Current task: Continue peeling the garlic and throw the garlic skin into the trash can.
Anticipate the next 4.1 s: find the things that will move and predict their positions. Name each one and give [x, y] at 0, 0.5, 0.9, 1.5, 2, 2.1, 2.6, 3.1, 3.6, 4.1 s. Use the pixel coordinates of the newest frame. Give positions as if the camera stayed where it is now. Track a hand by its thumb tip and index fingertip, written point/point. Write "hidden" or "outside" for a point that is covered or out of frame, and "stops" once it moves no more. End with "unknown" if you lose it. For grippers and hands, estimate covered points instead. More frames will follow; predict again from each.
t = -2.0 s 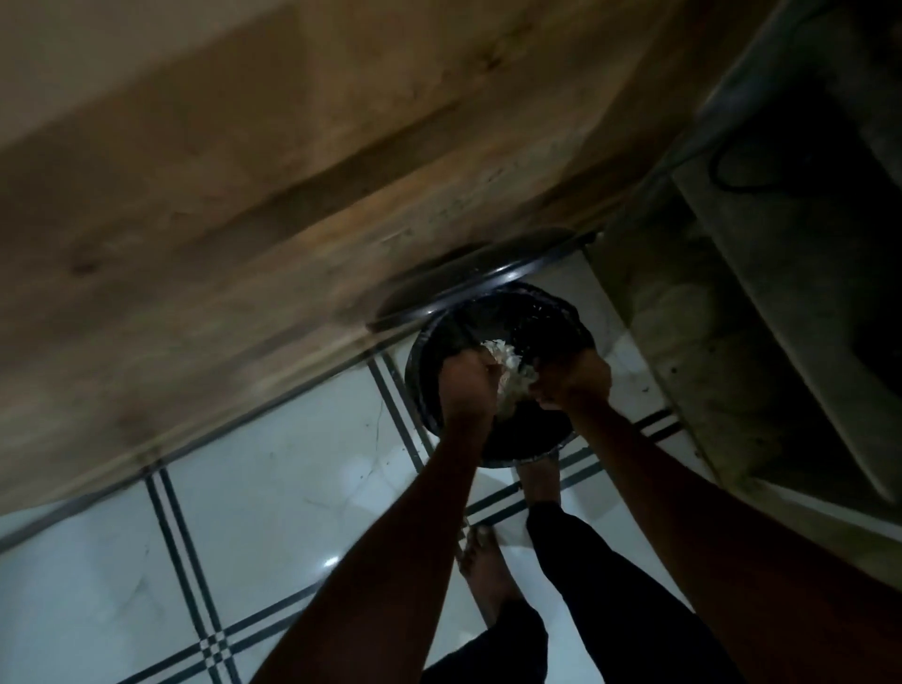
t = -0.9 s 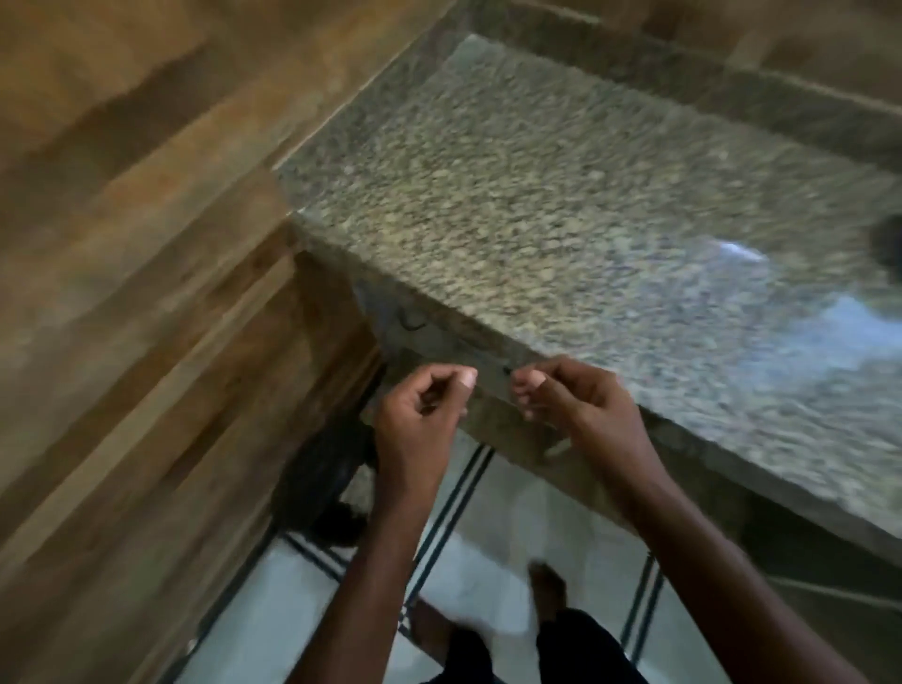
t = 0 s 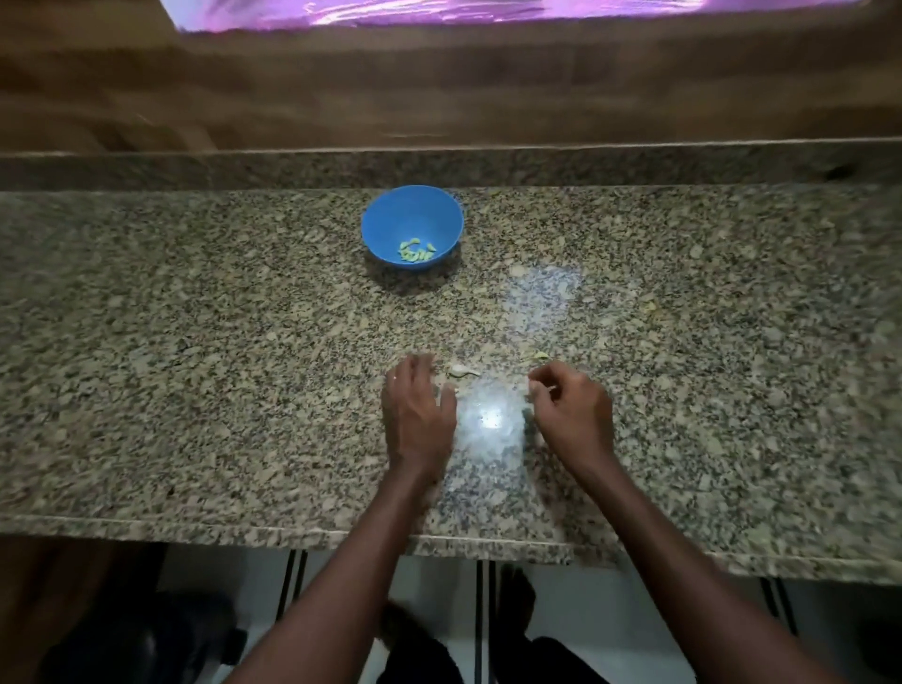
small peeled garlic clove: [540, 357] [495, 297] [419, 224] hidden hidden hidden hidden hidden hidden hidden
slender garlic clove: hidden hidden hidden [464, 396] [471, 403] [480, 411] [524, 387] [535, 375] [529, 387] [523, 383]
left hand: [445, 381]/[429, 357] [428, 385]/[412, 354] [434, 386]/[418, 354] [434, 387]/[418, 355] [430, 381]/[425, 358] [448, 385]/[453, 378] [519, 393]/[513, 398] [478, 411]/[480, 383] stops
right hand: [536, 383]/[531, 379] [494, 297]/[494, 296] [429, 220]/[415, 216] [473, 377]/[474, 366] [477, 395]/[480, 398] [491, 399]/[492, 402] [524, 395]/[522, 386] [544, 381]/[538, 378] [524, 391]/[532, 380] [537, 380]/[533, 375]

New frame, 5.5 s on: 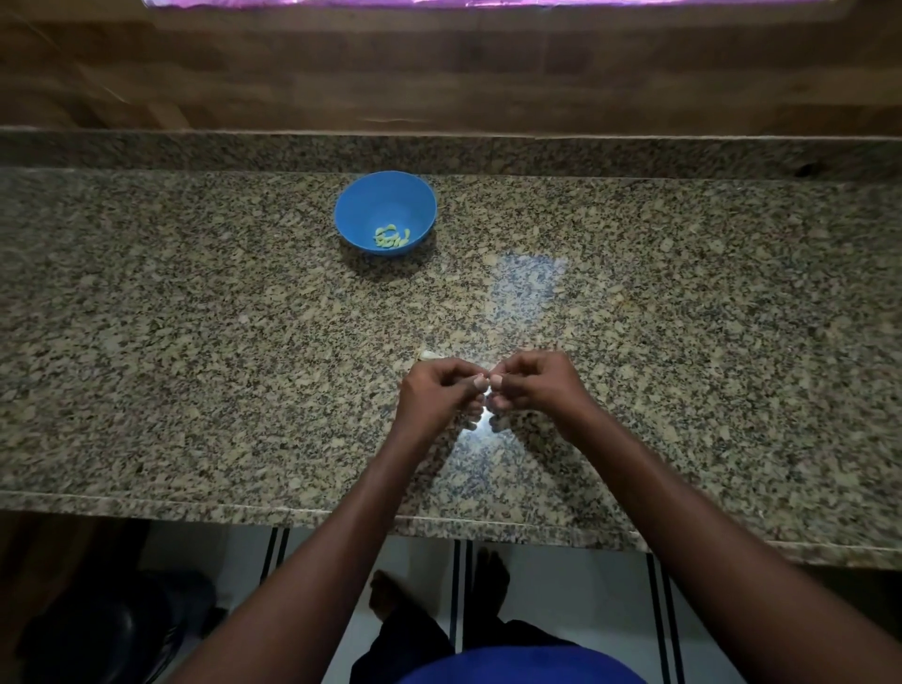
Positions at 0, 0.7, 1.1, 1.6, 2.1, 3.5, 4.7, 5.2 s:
left hand: [482, 381]/[480, 377] [476, 381]/[481, 382] [474, 368]/[472, 369] [465, 372]/[473, 375] [466, 374]/[475, 376] [490, 375]/[487, 363] [468, 389]/[474, 386] [466, 389]/[467, 385]
right hand: [496, 384]/[501, 382] [500, 372]/[500, 376] [494, 378]/[488, 372] [488, 372]/[489, 369] [489, 380]/[482, 378] [502, 375]/[505, 380] [515, 365]/[520, 370] [510, 349]/[510, 350]

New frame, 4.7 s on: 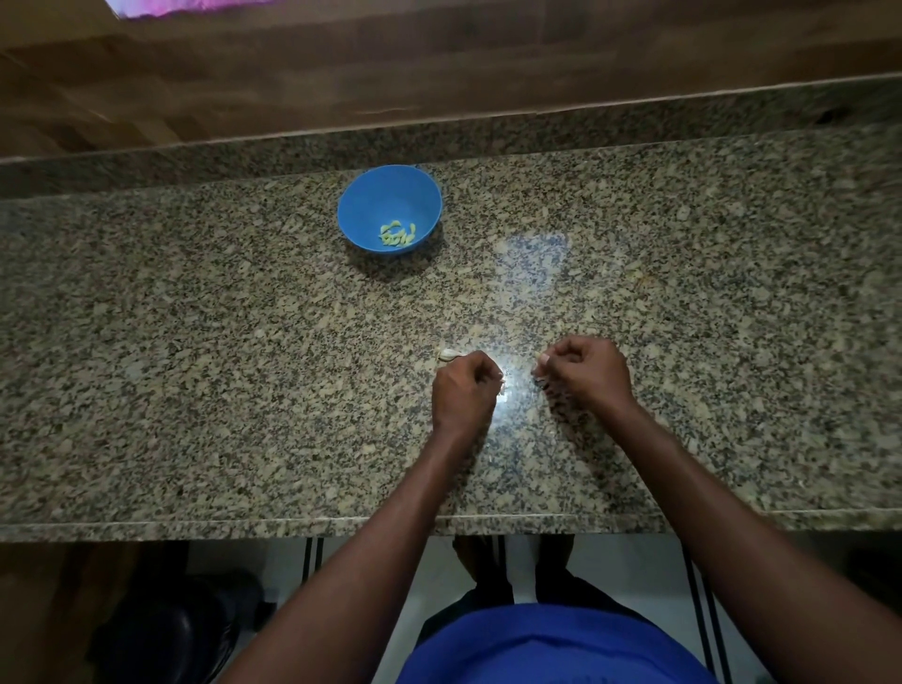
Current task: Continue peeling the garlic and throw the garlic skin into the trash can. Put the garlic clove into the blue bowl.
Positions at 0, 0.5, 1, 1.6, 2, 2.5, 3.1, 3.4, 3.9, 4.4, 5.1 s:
bits of garlic skin: [500, 379] [493, 383] [511, 384] [512, 423] [417, 427] [116, 596] outside outside outside [137, 658] hidden
left hand: [493, 385]/[499, 381] [490, 385]/[492, 381] [504, 387]/[510, 387] [513, 423]/[514, 423] [422, 432]/[421, 429] [133, 598]/[114, 603] outside outside outside [129, 668]/[133, 664] outside
right hand: [539, 357]/[544, 361] [531, 340]/[531, 342] [540, 387]/[547, 373] [572, 421]/[570, 423] [468, 432]/[467, 427] [162, 573]/[163, 570] outside outside outside [158, 627]/[171, 600] outside

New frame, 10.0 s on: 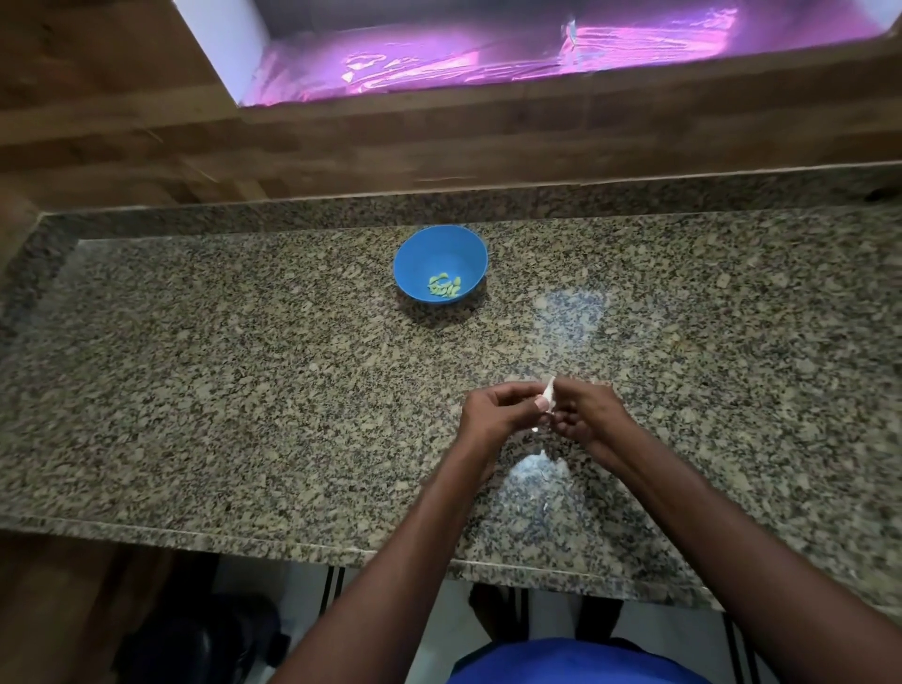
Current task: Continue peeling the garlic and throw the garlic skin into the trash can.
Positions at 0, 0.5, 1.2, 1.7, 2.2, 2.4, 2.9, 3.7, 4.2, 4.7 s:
garlic piece with papery stem: [548, 395] [508, 380] [500, 362] stops
pale garlic clove: [551, 410] [558, 401] [555, 416] [553, 420] [553, 417] [552, 421] [553, 427] [560, 421] [566, 418] [584, 424]
left hand: [543, 407]/[543, 393] [489, 383]/[495, 370] [487, 437]/[474, 405] [514, 449]/[476, 403] [513, 450]/[476, 404] [514, 449]/[476, 404] [514, 450]/[476, 404] [506, 428]/[499, 414] [558, 419]/[553, 417] [567, 419]/[566, 427]
right hand: [549, 395]/[544, 396] [560, 402]/[561, 404] [565, 421]/[565, 420] [557, 428]/[563, 421] [562, 413]/[558, 416] [551, 422]/[559, 421] [555, 427]/[561, 422] [574, 429]/[572, 425] [571, 425]/[576, 426] [587, 434]/[582, 436]

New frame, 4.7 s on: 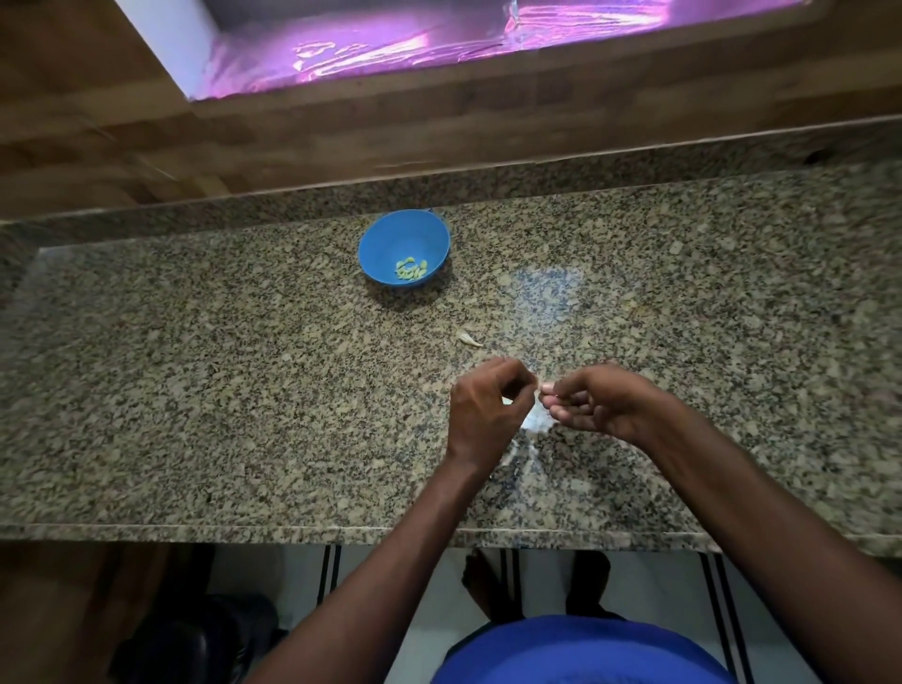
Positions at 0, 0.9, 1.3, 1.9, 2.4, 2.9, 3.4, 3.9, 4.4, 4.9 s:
pale garlic clove: [543, 386] [547, 366] [543, 367] [542, 370] [539, 368] [540, 372] [547, 374] [547, 364] [550, 363] [553, 359]
left hand: [526, 383]/[525, 390] [522, 384]/[512, 388] [524, 365]/[523, 366] [532, 370]/[532, 369] [529, 367]/[531, 362] [533, 367]/[536, 370] [515, 380]/[523, 374] [543, 369]/[541, 362] [543, 364]/[541, 361] [544, 358]/[546, 359]
right hand: [546, 396]/[542, 398] [558, 368]/[559, 374] [554, 372]/[558, 378] [551, 381]/[550, 386] [557, 378]/[551, 392] [544, 376]/[548, 377] [553, 378]/[557, 381] [558, 370]/[560, 373] [557, 368]/[559, 367] [560, 361]/[563, 365]

